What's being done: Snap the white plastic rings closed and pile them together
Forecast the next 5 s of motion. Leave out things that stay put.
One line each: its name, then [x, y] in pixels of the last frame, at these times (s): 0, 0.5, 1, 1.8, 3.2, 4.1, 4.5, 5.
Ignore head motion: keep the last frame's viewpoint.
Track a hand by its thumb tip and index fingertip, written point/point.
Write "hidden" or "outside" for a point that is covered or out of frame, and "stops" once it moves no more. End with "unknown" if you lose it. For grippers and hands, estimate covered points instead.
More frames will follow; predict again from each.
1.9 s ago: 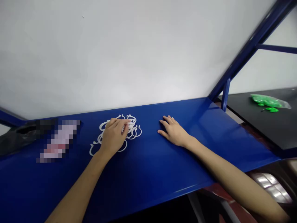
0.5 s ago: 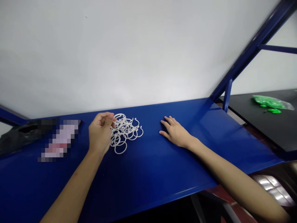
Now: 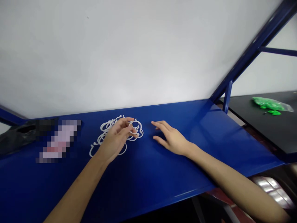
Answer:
white plastic ring: [135, 127] [149, 132] [149, 135] [156, 136] [171, 123] stops
white plastic ring: hidden hidden hidden hidden [150, 136] [165, 124] stops
left hand: [134, 125]/[134, 120] [145, 132]/[146, 129] [147, 134]/[147, 133] [143, 135]/[145, 133] [147, 133]/[147, 131] [136, 134]/[138, 128] [130, 133]/[135, 128] [131, 129]/[133, 125]
right hand: [155, 138]/[151, 123] [156, 138]/[152, 133] [156, 137]/[154, 132] [159, 132]/[154, 131] [155, 139]/[152, 131] [166, 121]/[163, 120] [168, 119]/[167, 116] [162, 125]/[160, 121]

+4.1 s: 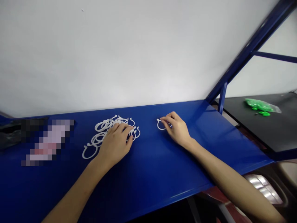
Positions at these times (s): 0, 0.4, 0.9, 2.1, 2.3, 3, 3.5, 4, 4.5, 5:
white plastic ring: hidden hidden hidden [144, 141] [144, 139] [148, 135] [146, 139] [145, 142] [146, 144] [164, 121]
left hand: [132, 134]/[134, 128] [126, 134]/[131, 128] [127, 129]/[128, 125] [144, 138]/[140, 136] [143, 137]/[140, 135] [143, 135]/[142, 133] [144, 135]/[143, 131] [142, 138]/[145, 140] [142, 141]/[147, 147] [134, 134]/[133, 129]
right hand: [163, 121]/[160, 120] [165, 119]/[163, 116] [158, 125]/[156, 121] [144, 151]/[148, 142] [149, 144]/[149, 140] [153, 135]/[148, 131] [150, 140]/[148, 136] [152, 142]/[149, 145] [153, 146]/[147, 150] [166, 118]/[164, 110]

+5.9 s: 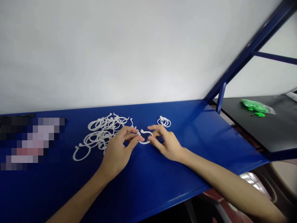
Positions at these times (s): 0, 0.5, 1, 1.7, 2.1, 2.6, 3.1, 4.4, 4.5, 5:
white plastic ring: [145, 138] [144, 144] [164, 117] [155, 119] stops
white plastic ring: hidden [132, 132] [132, 133] [143, 137] [144, 135] [145, 137] [144, 143] [161, 116] stops
white plastic ring: hidden hidden hidden hidden hidden hidden hidden [132, 128] [131, 127] [145, 137]
white plastic ring: hidden hidden hidden hidden hidden hidden hidden [130, 131] [129, 131] [141, 137]
left hand: [140, 135]/[138, 135] [139, 140]/[141, 143] [134, 138]/[136, 139] [143, 142]/[145, 143] [145, 144]/[146, 145] [141, 135]/[140, 134] [141, 137]/[143, 141] [131, 131]/[131, 132] [131, 130]/[131, 132] [147, 146]/[147, 149]
right hand: [149, 139]/[147, 131] [149, 146]/[143, 145] [166, 114]/[164, 112] [166, 114]/[165, 111] [148, 138]/[148, 137] [150, 138]/[146, 134] [149, 142]/[143, 140] [164, 113]/[162, 115] [166, 112]/[163, 114] [146, 138]/[146, 139]

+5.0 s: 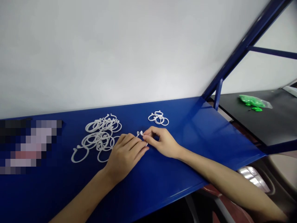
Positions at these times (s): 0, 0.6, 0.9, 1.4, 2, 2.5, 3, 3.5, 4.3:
white plastic ring: [142, 136] [148, 137] [151, 139] [144, 141] [143, 140] [164, 116] hidden hidden hidden
white plastic ring: [139, 136] [138, 136] [134, 135] [133, 135] [133, 135] [133, 135] [141, 132] [143, 134] [145, 139]
left hand: [145, 145]/[146, 148] [140, 140]/[139, 140] [137, 137]/[137, 137] [140, 137]/[141, 140] [140, 138]/[143, 140] [137, 140]/[135, 140] [139, 139]/[141, 139] stops
right hand: [143, 137]/[144, 138] [146, 135]/[146, 137] [147, 134]/[146, 136] [144, 139]/[145, 140] [145, 140]/[142, 141] [166, 113]/[167, 115] [162, 113]/[162, 114] [148, 133]/[146, 129] [147, 137]/[143, 137]

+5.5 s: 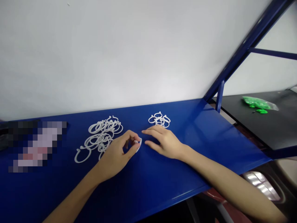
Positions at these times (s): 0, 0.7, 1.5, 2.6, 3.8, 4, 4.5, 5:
white plastic ring: [137, 144] [141, 146] [161, 119] hidden hidden hidden hidden hidden
white plastic ring: hidden hidden [123, 131] [142, 137] [165, 123] [165, 123] hidden hidden
white plastic ring: hidden hidden hidden hidden hidden hidden [124, 128] [141, 134]
white plastic ring: hidden hidden hidden hidden hidden hidden [123, 128] [138, 134]
left hand: [138, 142]/[137, 142] [139, 143]/[142, 141] [128, 136]/[126, 136] [140, 136]/[139, 135] [126, 135]/[124, 135] [125, 134]/[123, 129] [126, 133]/[126, 134] [141, 143]/[141, 145]
right hand: [147, 142]/[142, 134] [148, 146]/[142, 148] [162, 118]/[160, 118] [148, 139]/[145, 134] [167, 115]/[167, 116] [167, 117]/[166, 117] [167, 117]/[164, 113] [144, 140]/[143, 136]

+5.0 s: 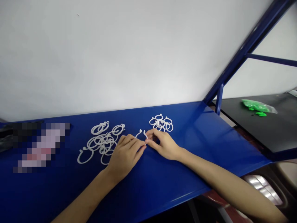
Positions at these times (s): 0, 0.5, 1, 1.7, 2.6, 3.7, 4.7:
white plastic ring: [142, 136] [145, 142] [145, 143] [142, 146] [171, 127] stops
white plastic ring: [140, 136] [142, 137] [135, 133] [131, 134] [131, 136] [144, 139] [143, 146]
left hand: [143, 144]/[143, 147] [141, 141]/[139, 132] [135, 137]/[132, 135] [136, 141]/[141, 145] [132, 139]/[132, 141] [140, 140]/[139, 134] [141, 144]/[143, 151]
right hand: [146, 142]/[145, 137] [149, 140]/[146, 138] [149, 140]/[145, 138] [148, 149]/[145, 150] [169, 120]/[168, 121] [149, 141]/[147, 136] [152, 146]/[142, 145]

